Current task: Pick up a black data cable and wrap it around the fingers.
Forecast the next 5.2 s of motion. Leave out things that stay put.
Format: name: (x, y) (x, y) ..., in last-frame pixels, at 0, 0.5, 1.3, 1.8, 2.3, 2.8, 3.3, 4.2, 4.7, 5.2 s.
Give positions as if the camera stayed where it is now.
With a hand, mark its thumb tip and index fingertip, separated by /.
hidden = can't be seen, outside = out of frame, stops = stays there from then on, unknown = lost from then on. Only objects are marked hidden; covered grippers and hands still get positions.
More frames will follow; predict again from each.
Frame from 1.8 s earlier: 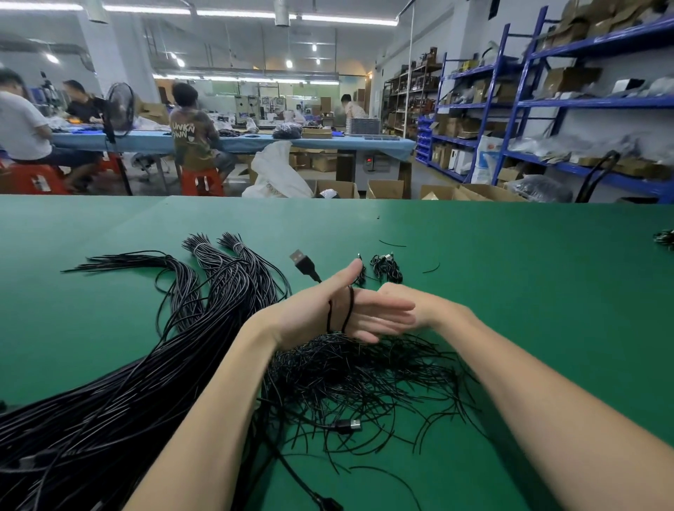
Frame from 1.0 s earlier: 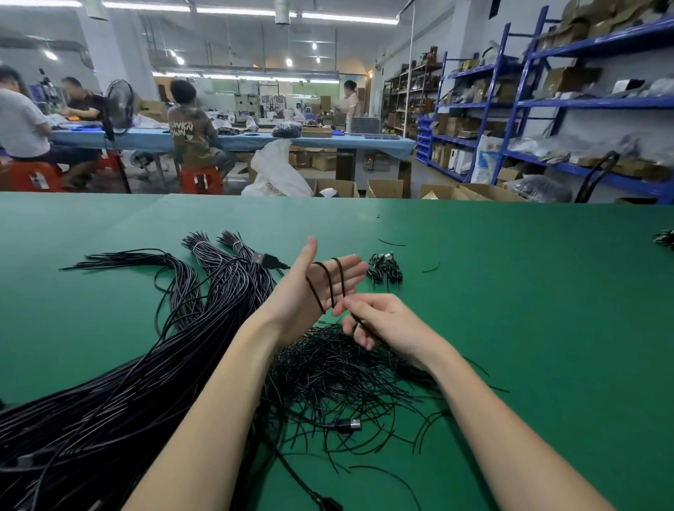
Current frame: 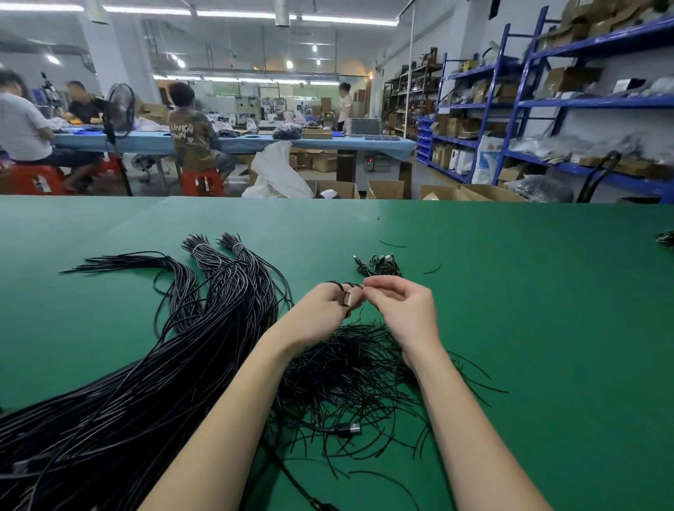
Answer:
black USB data cable: (343, 294) (351, 293) (355, 316) (360, 302) (372, 305) (364, 301) (341, 290) (340, 278) (384, 305) (385, 319)
left hand: (362, 287)/(359, 310) (369, 287)/(377, 306) (368, 324)/(373, 328) (384, 317)/(388, 334) (384, 296)/(377, 315) (361, 277)/(375, 289) (331, 270)/(344, 280) (341, 276)/(350, 293) (387, 308)/(383, 318) (392, 317)/(403, 337)
right hand: (362, 289)/(362, 285) (363, 295)/(365, 289) (347, 314)/(333, 298) (351, 280)/(353, 296) (365, 270)/(371, 292) (370, 281)/(370, 279) (332, 341)/(332, 348) (361, 289)/(359, 287) (381, 277)/(395, 323) (376, 284)/(395, 323)

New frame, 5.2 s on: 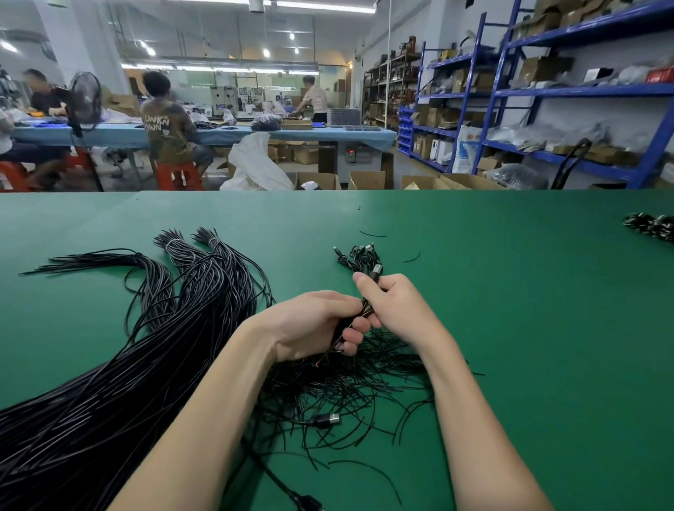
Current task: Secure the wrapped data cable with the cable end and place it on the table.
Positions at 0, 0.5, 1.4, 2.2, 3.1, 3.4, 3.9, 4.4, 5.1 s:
black USB data cable: (362, 309) (359, 297) (328, 286) (340, 282) (345, 277) (351, 277) (348, 275) (352, 297) (324, 285)
black twist tie: hidden hidden (376, 295) (339, 288) (339, 280) (345, 282) (336, 274) (337, 285) (332, 285)
left hand: (369, 307)/(380, 325) (356, 301)/(371, 310) (335, 289)/(339, 284) (341, 286)/(337, 280) (345, 284)/(341, 281) (346, 288)/(344, 280) (338, 277)/(341, 276) (340, 295)/(354, 293) (325, 286)/(334, 285)
right hand: (353, 274)/(372, 312) (358, 257)/(371, 305) (372, 294)/(370, 296) (351, 290)/(343, 285) (350, 289)/(350, 289) (346, 286)/(347, 292) (340, 281)/(343, 293) (349, 306)/(345, 315) (336, 268)/(337, 272)

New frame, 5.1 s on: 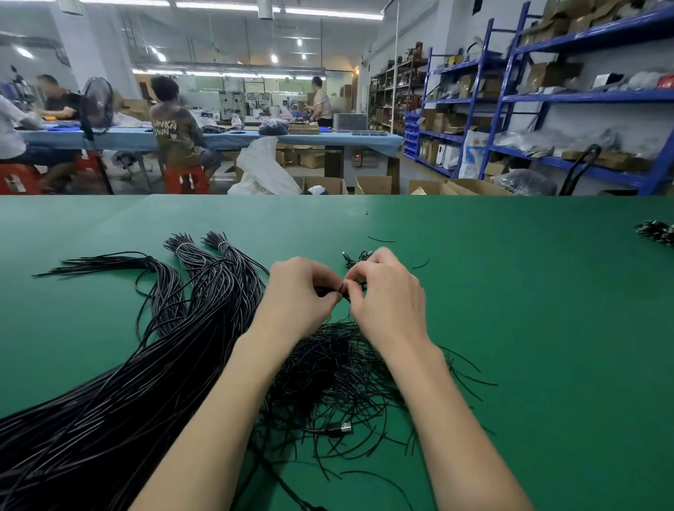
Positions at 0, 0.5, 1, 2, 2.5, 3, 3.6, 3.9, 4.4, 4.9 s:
black USB data cable: (335, 291) (340, 278) (338, 284) (350, 295) (351, 290) (353, 288) (359, 276) (353, 293) (360, 279) (365, 272)
black twist tie: (343, 291) (349, 275) (356, 279) (354, 282) (356, 285) (358, 283) (366, 277) (358, 284) (361, 284) (369, 272)
left hand: (336, 292)/(346, 291) (351, 277)/(349, 275) (353, 282)/(360, 278) (351, 283)/(359, 290) (349, 283)/(359, 290) (354, 284)/(363, 278) (355, 280)/(358, 272) (353, 288)/(357, 290) (356, 288)/(356, 276) (354, 277)/(363, 270)
right hand: (348, 274)/(348, 278) (354, 279)/(350, 276) (356, 276)/(356, 275) (357, 281)/(354, 281) (358, 285)/(357, 283) (360, 282)/(362, 284) (369, 279)/(365, 277) (363, 283)/(363, 285) (363, 285)/(360, 285) (374, 273)/(373, 272)

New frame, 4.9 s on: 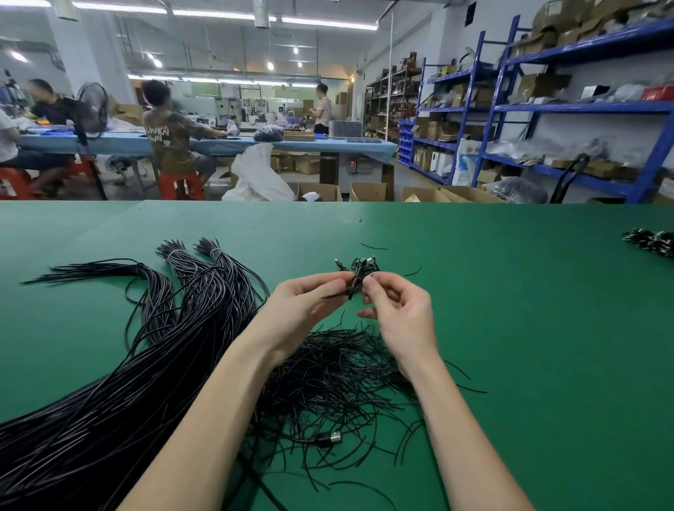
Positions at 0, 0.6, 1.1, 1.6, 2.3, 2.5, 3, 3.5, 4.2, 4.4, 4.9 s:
black USB data cable: (357, 281) (342, 300) (368, 307) (346, 296) (353, 301) (343, 300) (345, 296) (340, 299) (342, 296) (341, 297) (353, 297)
black twist tie: (361, 281) (345, 296) (346, 295) (348, 293) (362, 296) (350, 292) (352, 294) (348, 298) (347, 288) (347, 292) (360, 302)
left hand: (346, 286)/(355, 279) (345, 294)/(344, 294) (355, 307)/(362, 291) (342, 298)/(345, 292) (342, 299)/(355, 287) (341, 285)/(347, 306) (349, 294)/(350, 292) (344, 296)/(354, 298) (343, 290)/(351, 292) (343, 293)/(349, 296) (357, 299)/(356, 287)
right hand: (366, 282)/(364, 281) (347, 295)/(347, 297) (360, 315)/(354, 312) (355, 291)/(354, 290) (362, 298)/(359, 297) (351, 296)/(353, 296) (350, 301)/(347, 298) (351, 302)/(353, 294) (351, 294)/(348, 285) (352, 293)/(349, 294) (364, 310)/(359, 316)

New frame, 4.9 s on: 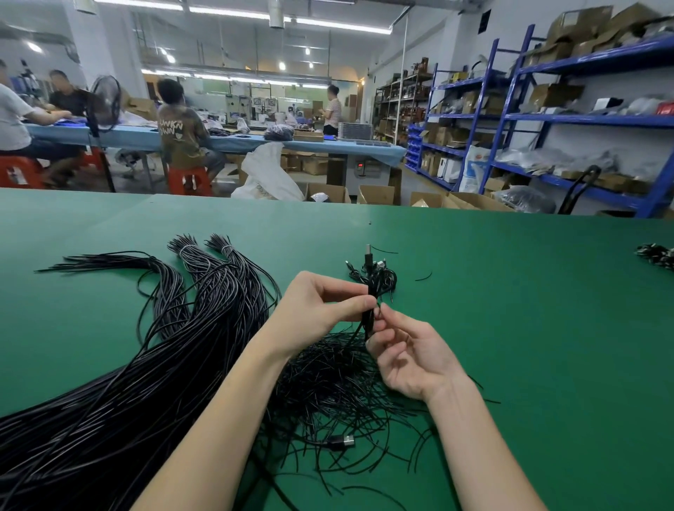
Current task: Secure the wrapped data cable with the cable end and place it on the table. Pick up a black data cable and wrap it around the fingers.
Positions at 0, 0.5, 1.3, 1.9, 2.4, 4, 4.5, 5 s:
black USB data cable: (370, 300) (368, 302) (370, 296) (359, 283) (363, 276) (351, 276) stops
black USB data cable: hidden hidden hidden hidden hidden (248, 364) (310, 304) (371, 344)
black twist tie: (377, 306) (369, 304) (362, 303) hidden hidden hidden hidden hidden
left hand: (373, 302)/(372, 290) (372, 300)/(371, 291) (360, 301)/(359, 296) (352, 274)/(345, 274) (359, 285)/(346, 280) unknown
right hand: (382, 314)/(375, 319) (364, 311)/(369, 326) (362, 310)/(359, 305) (388, 318)/(380, 316) (385, 318)/(377, 319) (231, 349)/(243, 357) (306, 288)/(306, 295) (404, 338)/(400, 343)

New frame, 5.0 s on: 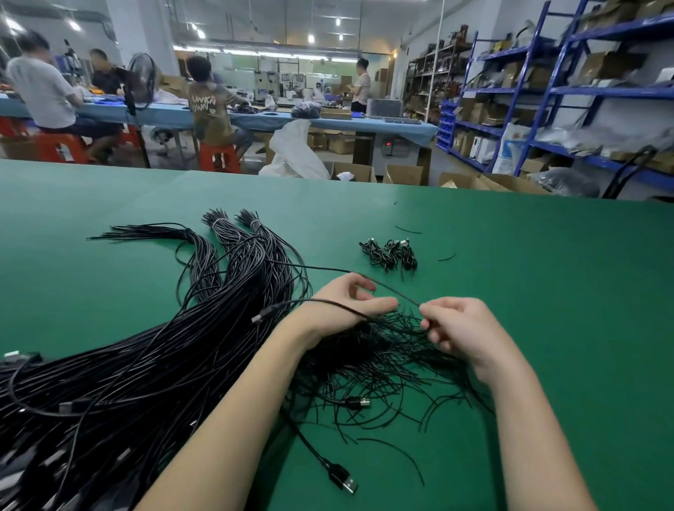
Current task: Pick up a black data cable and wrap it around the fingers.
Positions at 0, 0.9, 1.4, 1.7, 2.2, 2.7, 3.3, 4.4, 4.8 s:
black USB data cable: (390, 316) (381, 291) (351, 301) (322, 285) (352, 275) (364, 278) (353, 313) (354, 310) (353, 286)
left hand: (396, 295)/(378, 289) (364, 296)/(345, 321) (338, 238)/(387, 255) (309, 212)/(358, 230) (373, 248)/(402, 285) (364, 238)/(393, 247) (381, 267)/(403, 313) (388, 272)/(390, 315) (381, 258)/(390, 274)
right hand: (422, 312)/(417, 316) (375, 285)/(376, 291) (359, 313)/(345, 332) (361, 321)/(374, 354) (377, 250)/(409, 267) (373, 307)/(365, 334) (371, 290)/(383, 295) (381, 277)/(376, 286) (372, 286)/(370, 284)

